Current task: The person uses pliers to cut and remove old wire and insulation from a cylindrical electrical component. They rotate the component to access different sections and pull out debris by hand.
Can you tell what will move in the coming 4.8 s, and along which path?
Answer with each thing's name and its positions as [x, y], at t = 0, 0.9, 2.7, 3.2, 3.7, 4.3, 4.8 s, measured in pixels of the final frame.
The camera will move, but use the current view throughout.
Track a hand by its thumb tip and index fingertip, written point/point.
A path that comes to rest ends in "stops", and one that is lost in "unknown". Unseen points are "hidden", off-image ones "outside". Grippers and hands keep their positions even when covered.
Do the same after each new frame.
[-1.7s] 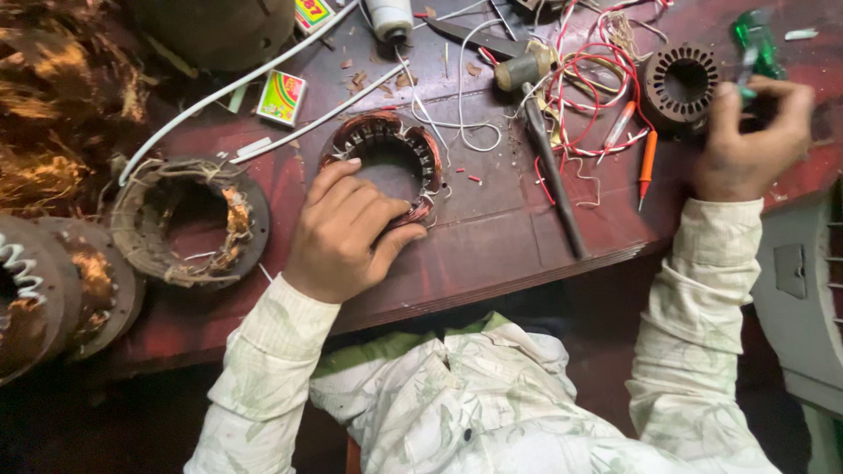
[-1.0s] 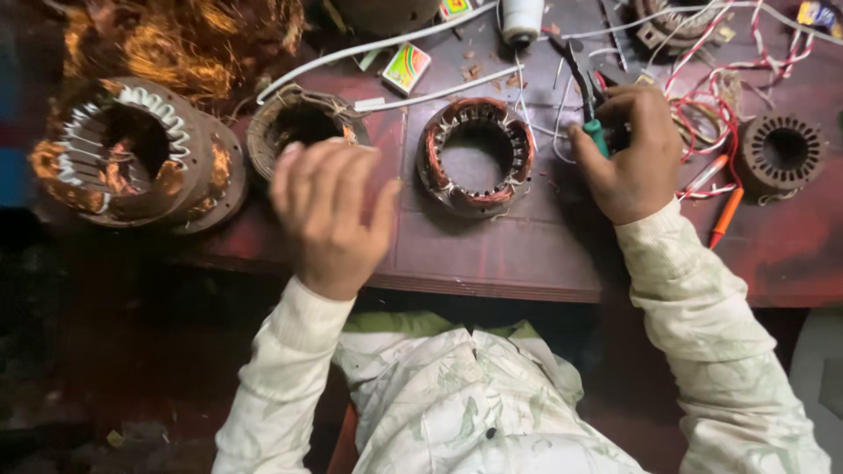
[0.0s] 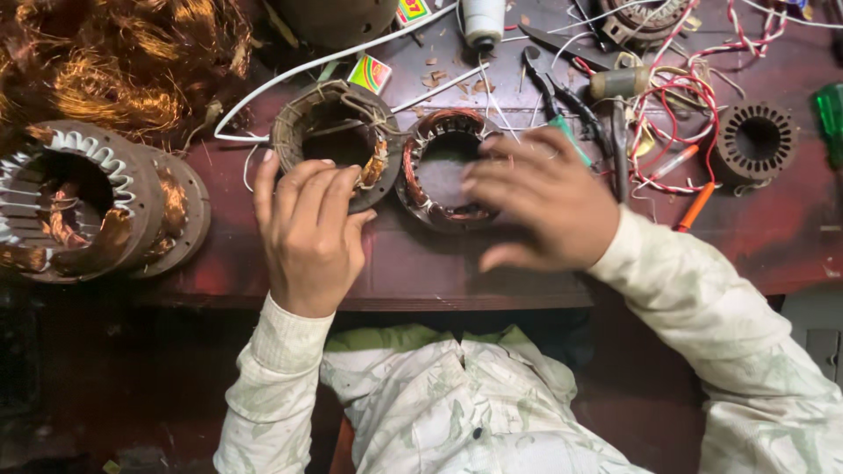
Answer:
old stator with dirty twine-bound windings: [337, 145] [403, 174] [402, 182] [404, 182] [403, 182] [404, 174] [406, 174]
stator with reddish copper windings: [453, 169] [506, 96] [509, 110] stops
cutting pliers with one green handle: [553, 95] [553, 95] hidden [658, 228] [513, 238] [493, 208] [492, 200]
left hand: [366, 206]/[355, 168] [395, 255]/[399, 204] [443, 216]/[430, 193] [443, 220]/[432, 195] [440, 217]/[429, 207] [440, 218]/[428, 203] [448, 221]/[429, 209]
right hand: [485, 251]/[478, 181] [570, 143]/[573, 79] unknown

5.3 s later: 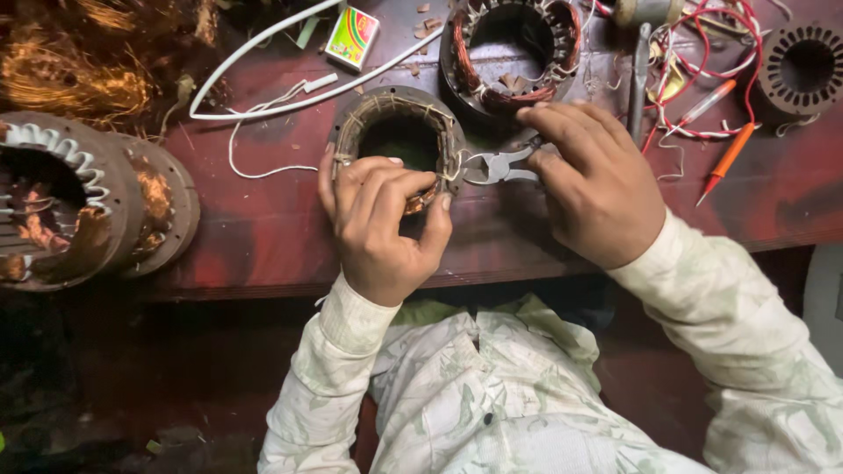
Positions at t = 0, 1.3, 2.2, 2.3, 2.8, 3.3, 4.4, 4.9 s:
cutting pliers with one green handle: [516, 166] [499, 185] [503, 181] [504, 174] [508, 177] [501, 175] [510, 181] [516, 186]
left hand: [442, 194]/[427, 183] [451, 201]/[427, 191] [446, 201]/[425, 189] [446, 202]/[427, 190] [459, 202]/[430, 191] [446, 201]/[430, 196] [452, 196]/[434, 185] [450, 203]/[436, 195]
right hand: [551, 184]/[542, 163] [536, 212]/[529, 201] [538, 196]/[539, 170] [540, 193]/[547, 170] [534, 214]/[541, 178] [544, 200]/[542, 175] [548, 201]/[547, 171] [567, 214]/[543, 198]

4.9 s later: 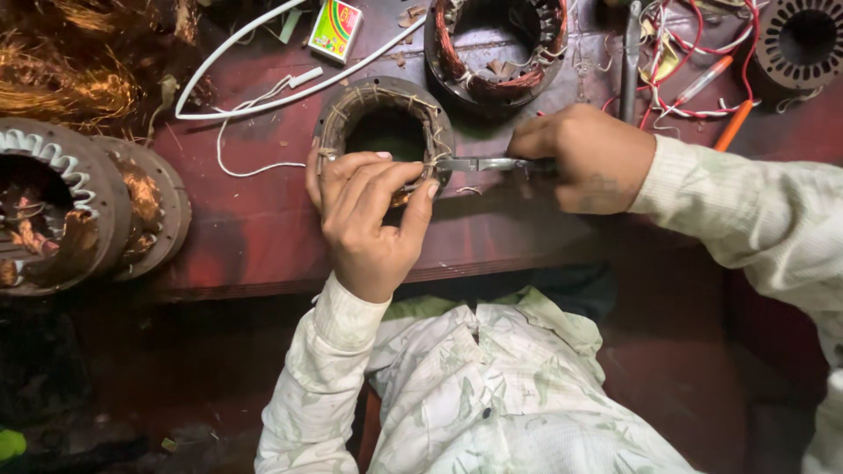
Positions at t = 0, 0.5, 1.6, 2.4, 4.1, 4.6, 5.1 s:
old stator with dirty twine-bound windings: [383, 141] [380, 136] [379, 141] [378, 141] [379, 147] [379, 142] [379, 162]
cutting pliers with one green handle: [501, 165] [490, 168] [476, 169] [475, 165] hidden hidden hidden
left hand: [431, 181]/[417, 173] [430, 179]/[414, 170] [430, 185]/[412, 181] [431, 185]/[409, 181] [446, 193]/[412, 171] [456, 180]/[411, 170] [394, 121]/[370, 89]
right hand: [552, 190]/[528, 175] [520, 184]/[506, 148] [504, 197]/[505, 166] [486, 188]/[493, 132] unknown

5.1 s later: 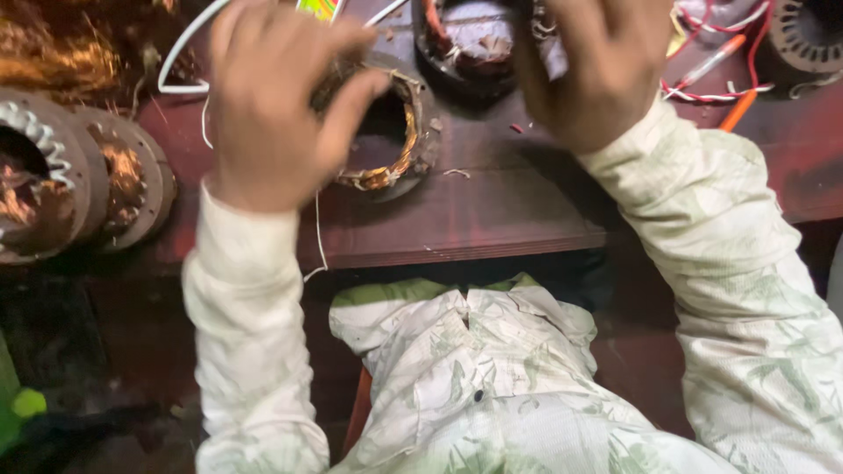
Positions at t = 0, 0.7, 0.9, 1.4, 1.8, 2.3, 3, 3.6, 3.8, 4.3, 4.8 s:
old stator with dirty twine-bound windings: [369, 128] [356, 107] [354, 114] [360, 115] [359, 117] [355, 110] [362, 109] [384, 83] [345, 57] [397, 74] [408, 86]
left hand: [385, 84]/[360, 49] [375, 46]/[389, 22] [362, 72]/[389, 49] [374, 91]/[407, 45] [384, 86]/[415, 42] [394, 52]/[411, 23] [365, 79]/[345, 4] [341, 29]/[313, 39] outside/[361, 2] [393, 45]/outside [396, 32]/outside
right hand: [521, 55]/[510, 25] [442, 129]/[424, 113] [453, 121]/[443, 106] [484, 43]/[477, 27] [488, 41]/[479, 23] [433, 121]/[416, 105] [482, 67]/[437, 59] [519, 34]/outside [457, 83]/outside [446, 115]/[458, 35] [451, 97]/[462, 51]

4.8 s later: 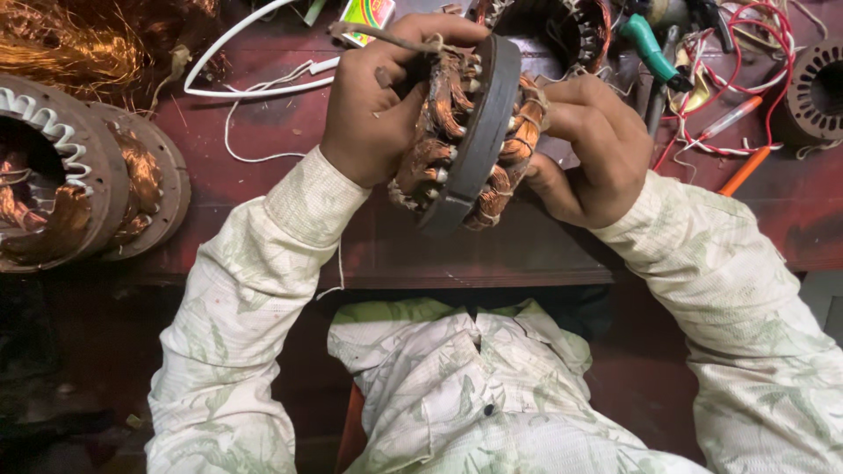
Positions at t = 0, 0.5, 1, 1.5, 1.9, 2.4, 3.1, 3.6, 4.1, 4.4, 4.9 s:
old stator with dirty twine-bound windings: [468, 134] [473, 141] [459, 156] [446, 177] [433, 178] [422, 178] [432, 188] [440, 181] [456, 169] [468, 162] [462, 169]
cutting pliers with one green handle: [661, 39] [661, 39] [661, 39] [661, 39] [661, 39] [661, 39] [661, 39] outside outside outside [666, 21]
left hand: [459, 78]/[472, 44] [456, 80]/[478, 46] [448, 100]/[462, 62] [457, 116]/[481, 90] [446, 144]/[475, 96] [454, 152]/[474, 97] [447, 157]/[463, 85] [421, 179]/[436, 96] [468, 135]/[471, 69] [485, 144]/[490, 75] [484, 151]/[491, 91]
right hand: [515, 153]/[533, 109] [521, 151]/[541, 120] [517, 188]/[540, 154] [498, 215]/[529, 198] [489, 222]/[509, 207] [483, 222]/[524, 208] [695, 16]/[701, 10] [664, 43]/[706, 10] outside outside [676, 48]/[683, 3]

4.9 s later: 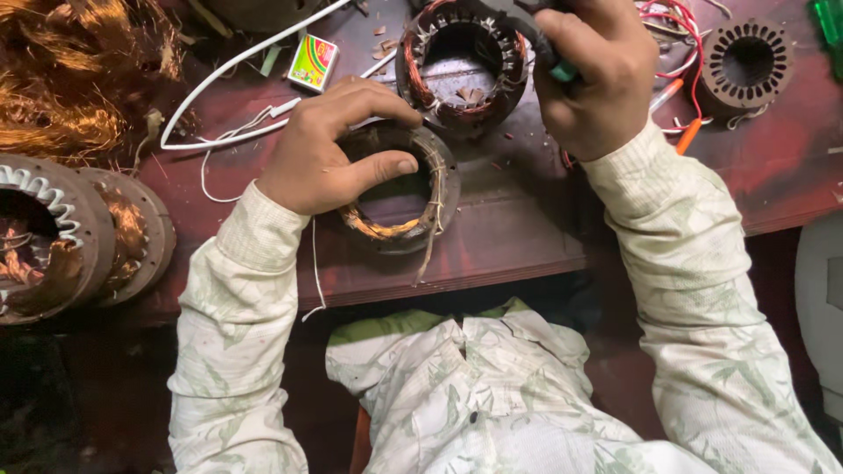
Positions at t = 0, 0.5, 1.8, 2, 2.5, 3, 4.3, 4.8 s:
cutting pliers with one green handle: [537, 42] [581, 22] [568, 35] [556, 38] [524, 49] [518, 38] [509, 50] [508, 57]
left hand: [412, 170]/[408, 120] [411, 167]/[406, 120] [392, 133]/[382, 81] [385, 119]/[377, 95] [415, 161]/[406, 118] [411, 162]/[404, 120] [416, 168]/[415, 127] [439, 293]/[441, 207]
right hand: [559, 61]/[544, 26] [575, 44]/[580, 33] [554, 50]/[562, 33] [545, 55]/[549, 29] [540, 69]/[516, 28] [535, 64]/[512, 34] [500, 68]/[499, 34] [506, 75]/[509, 45]

